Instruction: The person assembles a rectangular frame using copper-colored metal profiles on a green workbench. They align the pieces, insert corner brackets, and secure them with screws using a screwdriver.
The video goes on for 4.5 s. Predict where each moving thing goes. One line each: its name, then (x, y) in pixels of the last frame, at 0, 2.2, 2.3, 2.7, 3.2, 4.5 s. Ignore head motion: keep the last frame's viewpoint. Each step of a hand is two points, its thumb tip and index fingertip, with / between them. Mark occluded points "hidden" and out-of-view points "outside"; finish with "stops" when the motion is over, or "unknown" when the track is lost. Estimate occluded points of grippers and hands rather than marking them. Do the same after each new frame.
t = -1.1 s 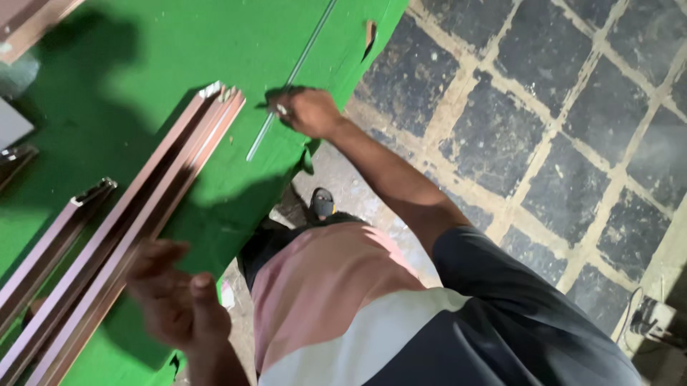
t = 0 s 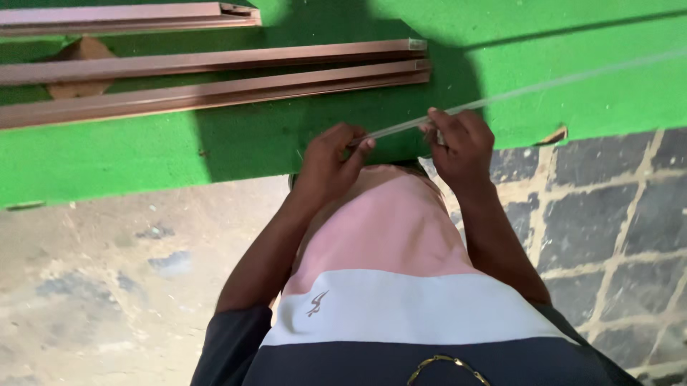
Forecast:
clear plastic strip: (515, 92) outside outside outside outside outside
right hand: (429, 125)/(432, 112) outside outside outside outside outside

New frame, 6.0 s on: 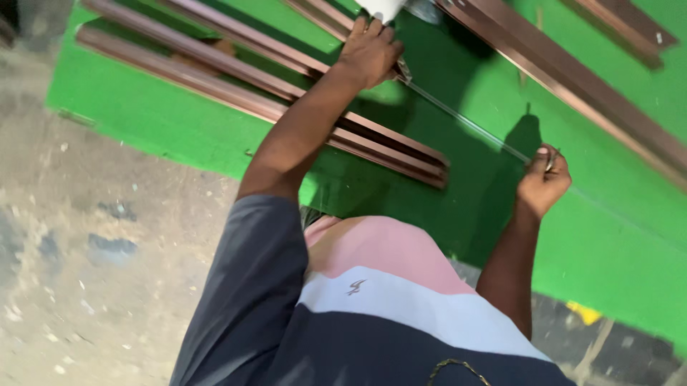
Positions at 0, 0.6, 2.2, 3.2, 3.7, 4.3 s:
clear plastic strip: (526, 161) (603, 191) (603, 191) (620, 213) (633, 205) (617, 208)
small white-handled knife: (551, 161) (501, 160) (521, 111) (564, 115) stops
short copper profile: (327, 18) (377, 90) (376, 84) (391, 105) (388, 97) (385, 93)
left hand: (394, 77)/(395, 48) (472, 139)/(475, 124) (474, 136)/(472, 126) (474, 172)/(471, 152) (476, 163)/(478, 140) (473, 148)/(467, 128)
right hand: (541, 149)/(542, 143) (495, 167)/(503, 161) (534, 105)/(538, 104) (505, 190)/(503, 183) (528, 170)/(526, 167) (516, 158)/(521, 179)

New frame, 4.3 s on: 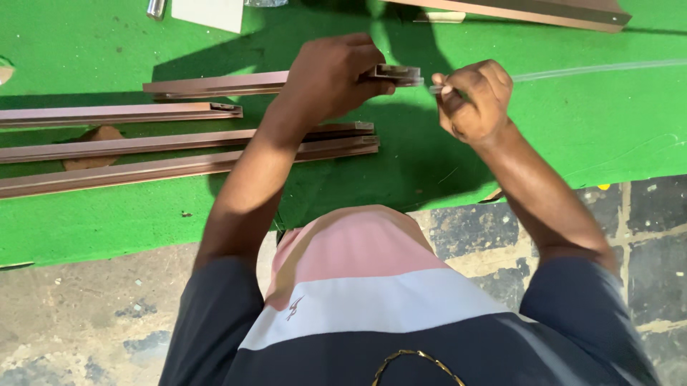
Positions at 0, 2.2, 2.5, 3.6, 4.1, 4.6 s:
clear plastic strip: (558, 73) (525, 104) (525, 104) (525, 104) (525, 104) (500, 104)
small white-handled knife: (442, 17) (428, 56) (415, 72) (389, 76) (448, 100) (461, 118)
short copper profile: (277, 83) (279, 77) (278, 77) (272, 80) (276, 79) (290, 70)
left hand: (389, 91)/(373, 74) (382, 83)/(374, 49) (383, 89)/(371, 56) (383, 78)/(371, 58) (385, 91)/(374, 57) (436, 84)/(411, 84)
right hand: (435, 77)/(450, 95) (430, 61)/(430, 55) (417, 76)/(419, 75) (398, 83)/(395, 80) (440, 110)/(440, 96) (458, 109)/(455, 104)

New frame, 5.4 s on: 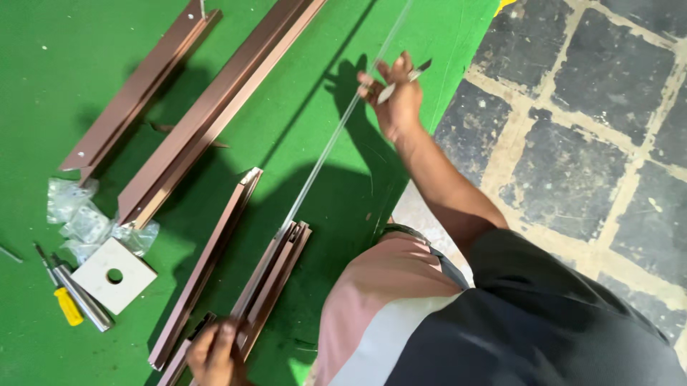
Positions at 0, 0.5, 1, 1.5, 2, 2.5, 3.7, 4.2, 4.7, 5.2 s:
clear plastic strip: (338, 129) (195, 157) (190, 195) (35, 236) outside hidden hidden hidden hidden hidden
small white-handled knife: (401, 83) outside (298, 117) (411, 135) (361, 119) (177, 114) (156, 135) stops
long copper profile: (268, 300) (268, 300) (268, 300) (268, 300) (268, 300) (268, 300) outside outside outside outside
right hand: (400, 63)/(401, 55) outside (279, 109)/(267, 105) (392, 130)/(385, 129) (369, 130)/(355, 128) (180, 89)/(171, 82) (302, 291)/(276, 283) (312, 300)/(283, 289) (362, 369)/(345, 364) outside

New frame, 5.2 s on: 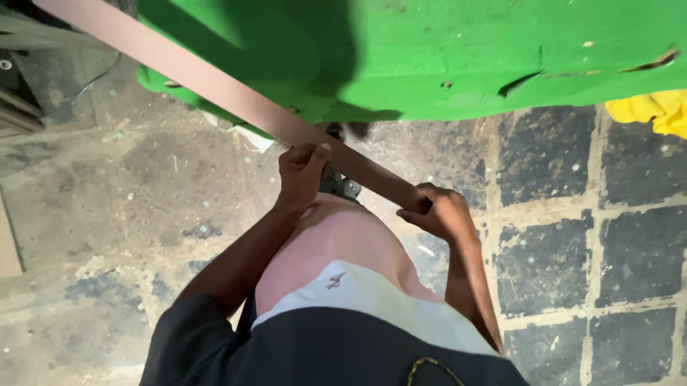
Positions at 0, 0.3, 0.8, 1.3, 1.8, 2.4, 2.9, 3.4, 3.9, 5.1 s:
long copper profile: (247, 105) (219, 66) (250, 17) (393, 37) (359, 81) (355, 62) (349, 62) (312, 65) (171, 76) outside
left hand: (324, 149)/(326, 166) (307, 143)/(287, 126) (290, 86)/(239, 19) (241, 111)/(265, 67) (301, 111)/(310, 74) (306, 107)/(304, 66) (306, 108)/(304, 67) (287, 97)/(278, 59) (159, 107)/(141, 68) outside
right hand: (400, 216)/(416, 197) (351, 209)/(370, 192) (245, 151)/(276, 123) (332, 109)/(375, 75) (413, 105)/(426, 74) (392, 88)/(413, 59) (397, 83)/(412, 59) (374, 89)/(382, 55) (272, 108)/(273, 76) (145, 58)/(159, 35)

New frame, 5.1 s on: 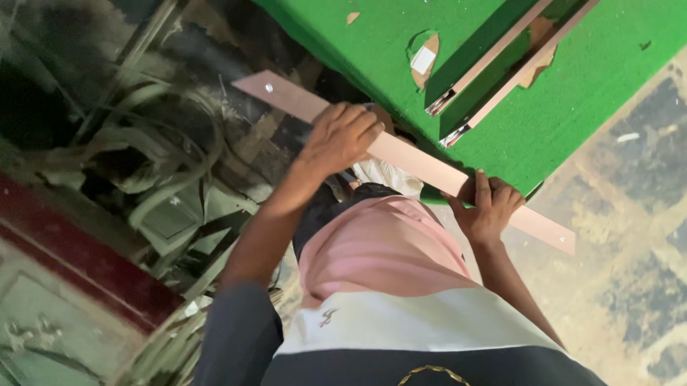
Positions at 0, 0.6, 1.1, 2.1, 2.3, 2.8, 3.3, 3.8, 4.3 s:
long copper profile: (408, 160) (354, 59) (351, 48) (369, 67) (368, 72) (361, 70) (372, 66) outside outside
long copper profile: (526, 66) (539, 70) (546, 66) (537, 56) (536, 54) (554, 47) (628, 69) (618, 50) (520, 27)
short copper profile: (494, 54) (494, 54) (519, 36) (533, 23) (536, 20) outside stops
left hand: (367, 153)/(379, 124) (307, 67)/(321, 32) (301, 62)/(314, 33) (299, 57)/(308, 21) (301, 62)/(310, 24) (305, 61)/(314, 21) (310, 67)/(315, 25) (475, 61)/outside (424, 24)/outside
right hand: (448, 194)/(479, 170) (460, 123)/(478, 131) (442, 117)/(496, 133) unknown

